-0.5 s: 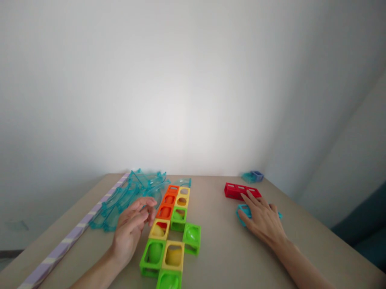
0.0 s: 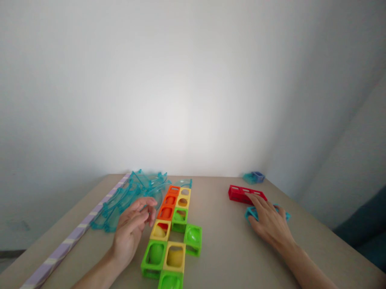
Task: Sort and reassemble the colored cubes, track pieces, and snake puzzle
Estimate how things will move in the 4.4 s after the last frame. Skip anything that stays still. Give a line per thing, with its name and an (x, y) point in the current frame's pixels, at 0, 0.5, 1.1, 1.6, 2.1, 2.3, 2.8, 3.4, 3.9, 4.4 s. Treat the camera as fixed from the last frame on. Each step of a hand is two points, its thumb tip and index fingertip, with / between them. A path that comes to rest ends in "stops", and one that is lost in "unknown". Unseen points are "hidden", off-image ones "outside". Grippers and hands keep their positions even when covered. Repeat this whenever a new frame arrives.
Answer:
blue cube row: (267, 215) (268, 214) (271, 216) (261, 219) (258, 214) (258, 214) (260, 213) (259, 212) stops
left hand: (147, 211)/(153, 204) (148, 212)/(153, 205) (147, 212)/(153, 205) (148, 211)/(153, 205) (147, 212)/(153, 204) (148, 212)/(153, 205) (147, 212)/(153, 206) (147, 212)/(153, 205) (148, 211)/(154, 204) (156, 212)/(154, 209)
right hand: (252, 212)/(247, 194) (255, 213)/(246, 195) (261, 219)/(250, 198) (236, 210)/(242, 195) (238, 210)/(238, 195) (238, 209)/(238, 195) (241, 207)/(242, 193) (240, 206)/(241, 195) (238, 205)/(240, 194) (235, 210)/(234, 200)

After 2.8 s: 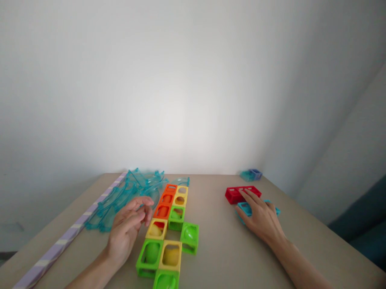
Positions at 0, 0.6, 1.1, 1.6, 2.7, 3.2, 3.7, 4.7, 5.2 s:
orange cube: (162, 212) (162, 212) (162, 212) (162, 212) (162, 212) (160, 218) (160, 218) (148, 207) (143, 209)
green and yellow cube assembly: (173, 235) (173, 235) (173, 235) (173, 235) (173, 235) (168, 251) (170, 252) (173, 248) (174, 248)
left hand: (143, 211)/(149, 205) (143, 211)/(149, 204) (144, 210)/(150, 203) (152, 211)/(150, 208) (161, 219)/(167, 212) (159, 218)/(166, 210) (164, 214)/(165, 206) (156, 207)/(153, 208) (149, 200)/(153, 203)
right hand: (239, 204)/(240, 191) (237, 204)/(239, 192) (235, 203)/(238, 192) (232, 207)/(231, 198) (171, 205)/(170, 198) (175, 201)/(172, 195) (177, 200)/(173, 197) (177, 204)/(175, 197) (175, 211)/(174, 200)

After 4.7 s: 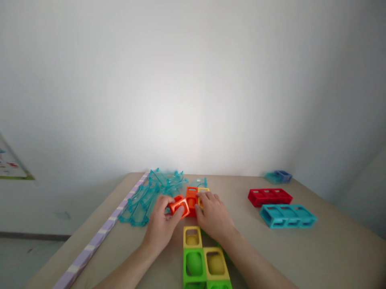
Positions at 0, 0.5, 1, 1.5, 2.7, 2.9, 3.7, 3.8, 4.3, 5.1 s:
orange cube: (180, 207) (175, 208) (182, 219) (184, 219) (167, 212) (169, 209) (175, 199) (176, 200) (179, 196) (176, 198)
orange cube: (191, 205) (191, 205) (191, 205) (192, 205) (189, 204) (189, 207) (193, 199) (194, 198) (196, 196) (192, 199)
left hand: (181, 207)/(177, 207) (174, 200)/(177, 202) (182, 207)/(189, 208) (184, 205)/(186, 214) (167, 201)/(171, 199) unknown
right hand: (199, 205)/(197, 198) (198, 211)/(196, 201) (199, 213)/(194, 199) (200, 214)/(194, 198) (200, 215)/(191, 189) (195, 219)/(187, 194) (196, 208)/(194, 191) (197, 207)/(194, 190) (200, 204)/(196, 188) (198, 205)/(192, 190)

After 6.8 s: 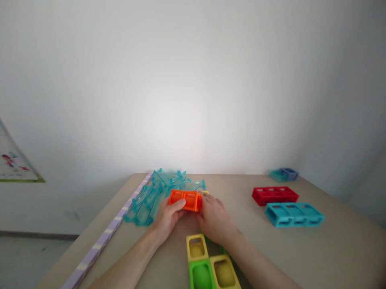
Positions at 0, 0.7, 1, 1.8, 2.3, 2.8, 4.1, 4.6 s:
orange cube: (176, 199) (169, 193) (167, 192) (163, 193) (166, 196) (165, 195) (169, 195) (168, 197)
orange cube: (191, 201) (183, 195) (184, 192) (177, 193) (182, 195) (181, 195) (186, 199) (185, 200)
orange cube: (198, 197) (195, 199) (197, 195) (194, 193) (199, 194) (197, 197) (203, 203) (202, 204)
green and yellow cube assembly: (209, 257) (208, 244) stops
left hand: (185, 199)/(187, 194) (170, 192)/(176, 188) (170, 192)/(175, 186) (172, 193)/(173, 188) (177, 196)/(178, 191) (175, 195)/(176, 191) (177, 204)/(166, 185) (179, 201)/(172, 184)
right hand: (200, 209)/(194, 199) (193, 207)/(195, 187) (196, 202)/(196, 191) (200, 201)/(199, 185) (202, 195)/(201, 184) (199, 198)/(198, 190) (195, 212)/(197, 189) (196, 208)/(196, 195)

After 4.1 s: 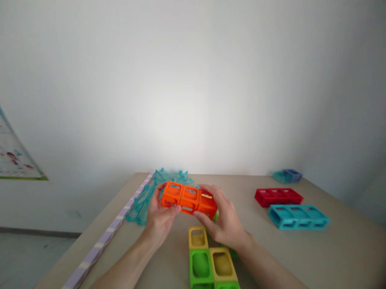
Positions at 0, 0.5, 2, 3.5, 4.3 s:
orange cube: (173, 195) (171, 198) (316, 261) (302, 248) (302, 248)
orange cube: (189, 200) (189, 201) (340, 269) (326, 249) (326, 249)
orange cube: (207, 205) (206, 205) (362, 274) (350, 250) (350, 250)
left hand: (180, 204)/(169, 185) (182, 201)/(174, 184) (180, 209)/(182, 192) (196, 223)/(196, 222) (195, 222)/(190, 229)
right hand: (198, 213)/(200, 189) (199, 209)/(199, 196) (349, 262)/(314, 229) (218, 210)/(210, 204) (218, 215)/(212, 214)

